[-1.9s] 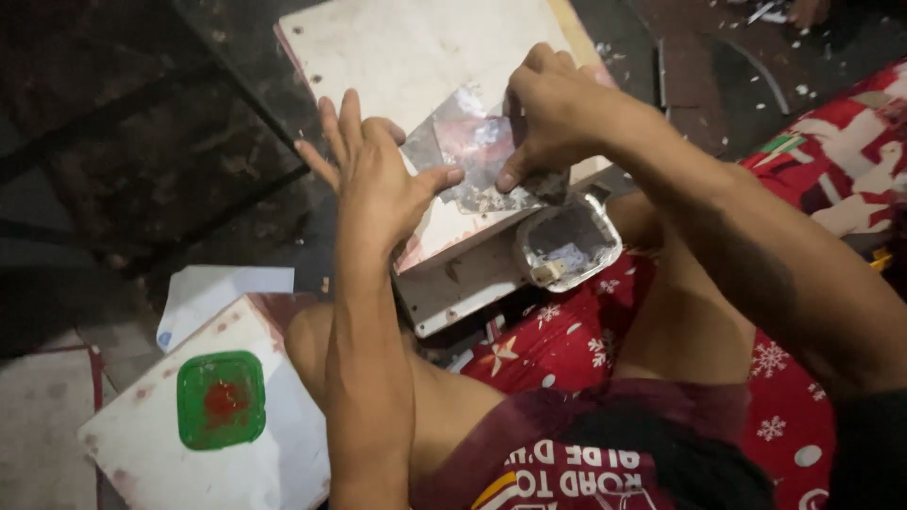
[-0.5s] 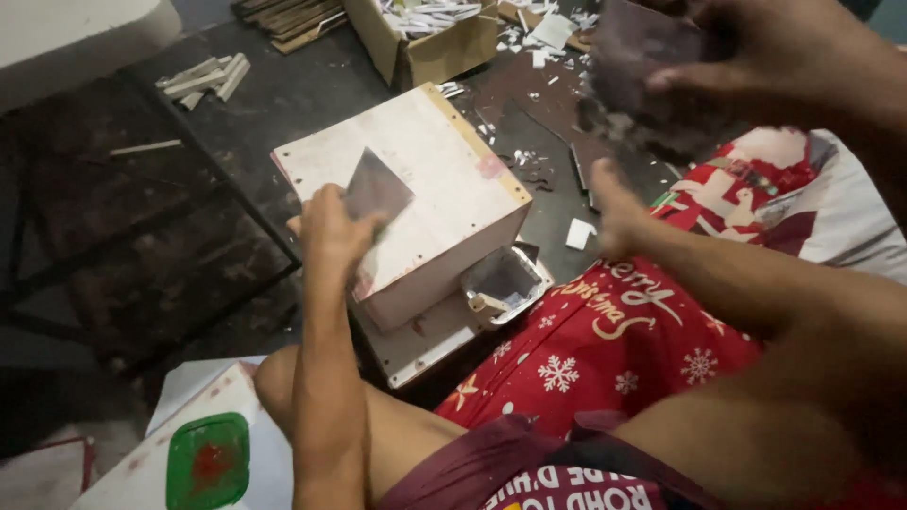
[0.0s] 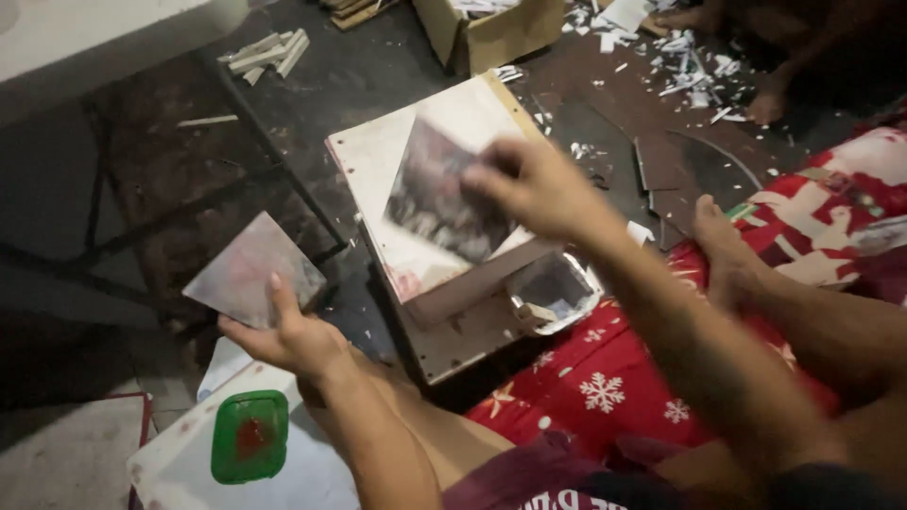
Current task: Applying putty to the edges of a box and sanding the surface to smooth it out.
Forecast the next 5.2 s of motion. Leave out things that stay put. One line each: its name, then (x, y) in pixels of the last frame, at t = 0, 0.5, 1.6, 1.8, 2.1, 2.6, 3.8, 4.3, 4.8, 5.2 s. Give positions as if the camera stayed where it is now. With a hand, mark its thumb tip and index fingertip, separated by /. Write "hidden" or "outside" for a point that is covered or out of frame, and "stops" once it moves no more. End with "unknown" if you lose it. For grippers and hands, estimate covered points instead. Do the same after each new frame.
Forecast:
plain gray metal scraper: (255, 273) (278, 281) (402, 174) (409, 176) (422, 177) (403, 161) (446, 196) (462, 206) (467, 183) (468, 196)
putty-caked metal scraper: (451, 191) (441, 262) (530, 131) (531, 134) (528, 138) (527, 129) (542, 131) (542, 131) (521, 121) (536, 137)
left hand: (279, 274)/(223, 292) (286, 278)/(237, 291) (411, 167)/(380, 146) (414, 165)/(386, 140) (420, 169)/(395, 140) (403, 157)/(378, 141) (433, 178)/(419, 175) (454, 192)/(435, 180) (444, 171)/(453, 172) (449, 179)/(451, 186)
right hand: (465, 186)/(472, 184) (464, 263)/(468, 253) (558, 134)/(547, 140) (559, 134)/(546, 144) (556, 138)/(545, 150) (552, 140)/(543, 140) (573, 143)/(559, 146) (569, 141)/(559, 149) (550, 131)/(540, 123) (558, 147)/(547, 138)

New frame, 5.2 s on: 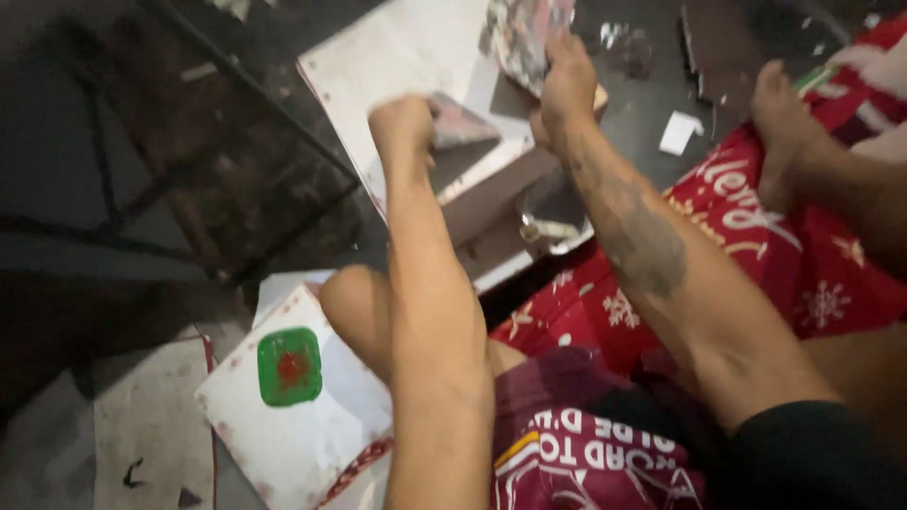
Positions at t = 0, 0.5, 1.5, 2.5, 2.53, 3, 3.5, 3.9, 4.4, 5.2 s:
plain gray metal scraper: (451, 125) (449, 123) (452, 105) hidden hidden hidden hidden hidden hidden (438, 111)
putty-caked metal scraper: (527, 35) (514, 37) (512, 24) (520, 29) (520, 24) (522, 19) (525, 24) (517, 35) (531, 58) (511, 38)
left hand: (424, 108)/(429, 117) (421, 102)/(429, 106) (419, 90)/(429, 98) (416, 96)/(415, 89) (424, 100)/(424, 91) (441, 111)/(442, 109) (442, 116)/(445, 102) (433, 118)/(440, 114) (451, 61)/(447, 63) (420, 118)/(432, 112)
right hand: (555, 43)/(541, 33) (557, 27)/(540, 18) (548, 31)/(533, 21) (551, 46)/(539, 35) (551, 42)/(539, 33) (552, 35)/(538, 31) (555, 40)/(540, 38) (547, 48)/(534, 46) (547, 45)/(529, 51) (552, 36)/(536, 36)

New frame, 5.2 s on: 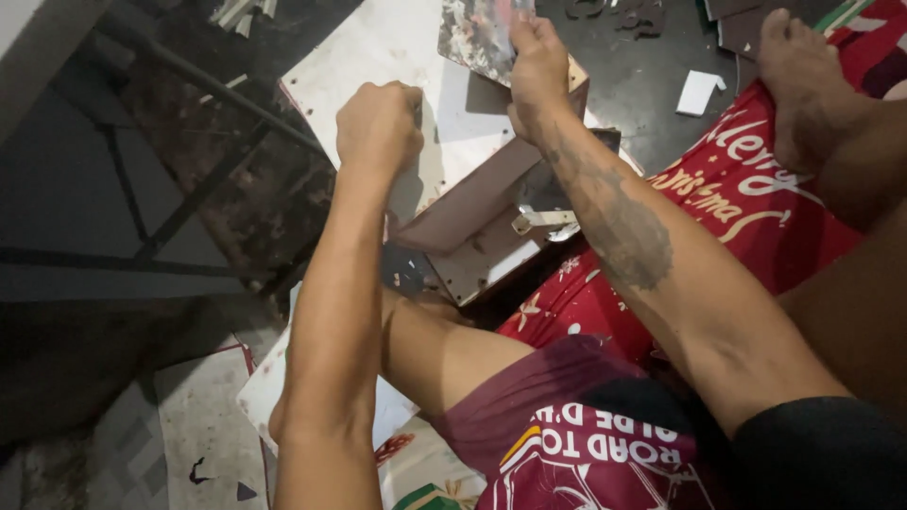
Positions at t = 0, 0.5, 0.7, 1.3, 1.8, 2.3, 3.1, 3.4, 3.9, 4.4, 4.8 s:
plain gray metal scraper: (417, 113) hidden hidden hidden (327, 122) (292, 176) (238, 261) (165, 299) (201, 245) (383, 130) (382, 127)
putty-caked metal scraper: (482, 28) (477, 42) (481, 36) (485, 37) (504, 36) (479, 0) (265, 226) (257, 260) (411, 221) (518, 106) (513, 77)
left hand: (399, 124)/(411, 115) (401, 119)/(405, 111) (403, 100)/(408, 99) (404, 113)/(416, 97) (351, 130)/(352, 107) (313, 190)/(286, 167) (256, 240)/(239, 231) (167, 325)/(177, 330) (219, 241)/(196, 265) (380, 126)/(350, 113) (374, 126)/(343, 95)
right hand: (524, 20)/(508, 22) (518, 28)/(504, 27) (519, 23)/(503, 25) (520, 26)/(509, 13) (539, 35)/(532, 38) outside/(502, 1) (227, 189)/(242, 177) (237, 198)/(261, 206) (380, 150)/(369, 141) (512, 27)/(501, 68) (504, 18)/(493, 65)

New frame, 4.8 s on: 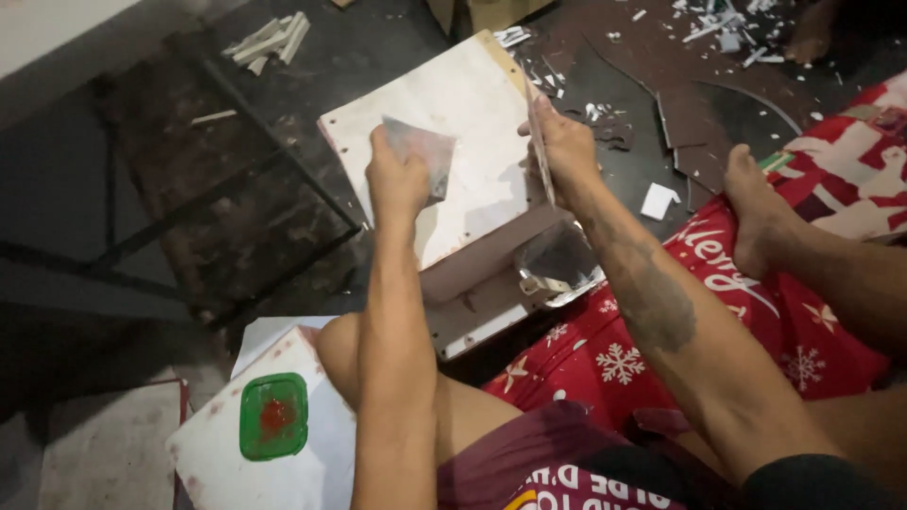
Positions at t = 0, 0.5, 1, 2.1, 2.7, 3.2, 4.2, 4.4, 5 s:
plain gray metal scraper: (418, 159) (412, 158) (423, 168) (434, 163) (439, 164) stops
putty-caked metal scraper: (540, 144) (534, 144) (530, 151) (518, 144) (516, 144) (521, 144) (516, 142) stops
left hand: (414, 156)/(391, 125) (418, 153)/(390, 126) (429, 159)/(395, 134) (425, 147)/(408, 137) (430, 150)/(407, 141) (425, 155)/(408, 147) (421, 155)/(402, 147) (416, 157)/(399, 146) (424, 160)/(405, 152)
right hand: (544, 99)/(524, 132) (540, 109)/(532, 132) (539, 112)/(528, 134) (532, 114)/(521, 136) (533, 115)/(524, 136) (532, 114)/(521, 136) stops

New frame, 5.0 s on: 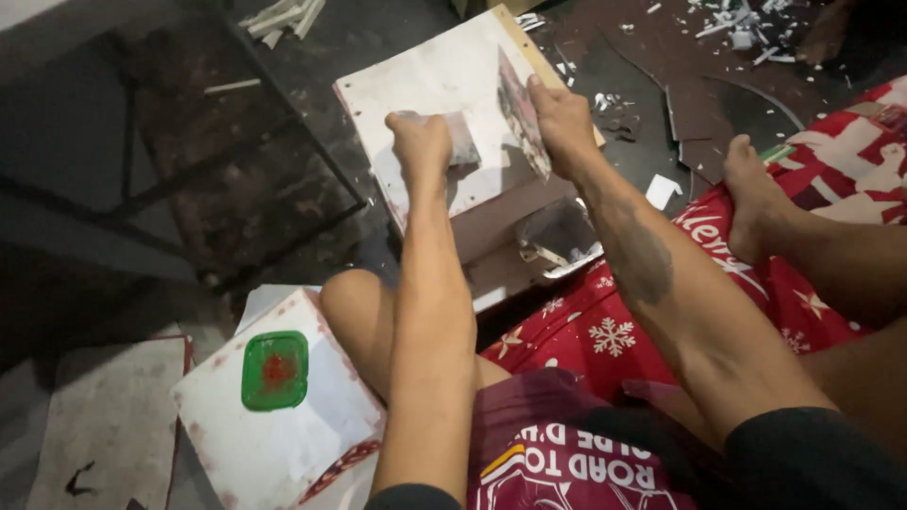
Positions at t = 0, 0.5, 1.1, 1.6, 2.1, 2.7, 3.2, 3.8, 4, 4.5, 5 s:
plain gray metal scraper: (445, 140) (443, 150) (412, 137) (437, 130) (463, 110) (348, 130) (287, 194) (267, 211) (260, 216) (264, 215) (280, 202)
putty-caked metal scraper: (522, 113) (516, 125) (526, 115) (520, 118) (520, 118) (401, 104) (287, 134) (229, 148) (221, 160) (233, 157) (259, 142)
left hand: (432, 129)/(413, 122) (434, 144)/(409, 129) (413, 126)/(373, 127) (429, 117)/(398, 112) (455, 97)/(433, 96) (356, 133)/(382, 145) (258, 177)/(276, 177) (218, 196)/(221, 188) (207, 208)/(203, 205) (221, 204)/(207, 199) (232, 197)/(243, 179)
right hand: (535, 86)/(528, 106) (526, 91)/(521, 113) (531, 87)/(526, 113) (535, 84)/(526, 108) (533, 86)/(529, 108) (441, 30)/(435, 69) (450, 97)/(454, 84) (376, 145)/(345, 112) (349, 160)/(338, 100) (411, 143)/(422, 97) (452, 185)/(465, 212)

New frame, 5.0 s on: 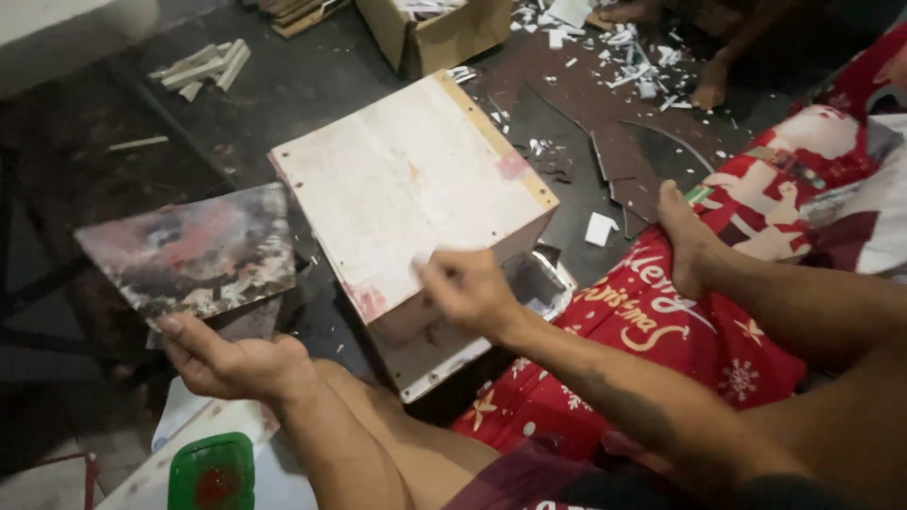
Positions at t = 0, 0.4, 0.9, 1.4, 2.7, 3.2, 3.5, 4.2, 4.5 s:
plain gray metal scraper: (227, 319) (345, 255) (312, 262) (385, 266) (425, 291) (311, 267) (203, 267) (188, 275) (191, 278)
putty-caked metal scraper: (196, 255) (419, 240) (490, 238) (457, 281) (477, 332) (394, 283) (296, 242) (277, 248) (277, 247)
left hand: (166, 328)/(178, 297) (358, 255)/(370, 272) (326, 261)/(247, 260) (414, 269)/(418, 291) (449, 301)/(441, 317) (331, 269)/(342, 293) (228, 272)/(258, 291) (215, 277)/(246, 294) (216, 287)/(242, 310)
right hand: (421, 273)/(438, 300) (476, 265)/(481, 221) (536, 242)/(526, 231) (496, 284)/(498, 259) (494, 278)/(488, 283) (574, 251)/(574, 265) (543, 258)/(541, 260) (410, 337)/(422, 335) (417, 332)/(421, 329)

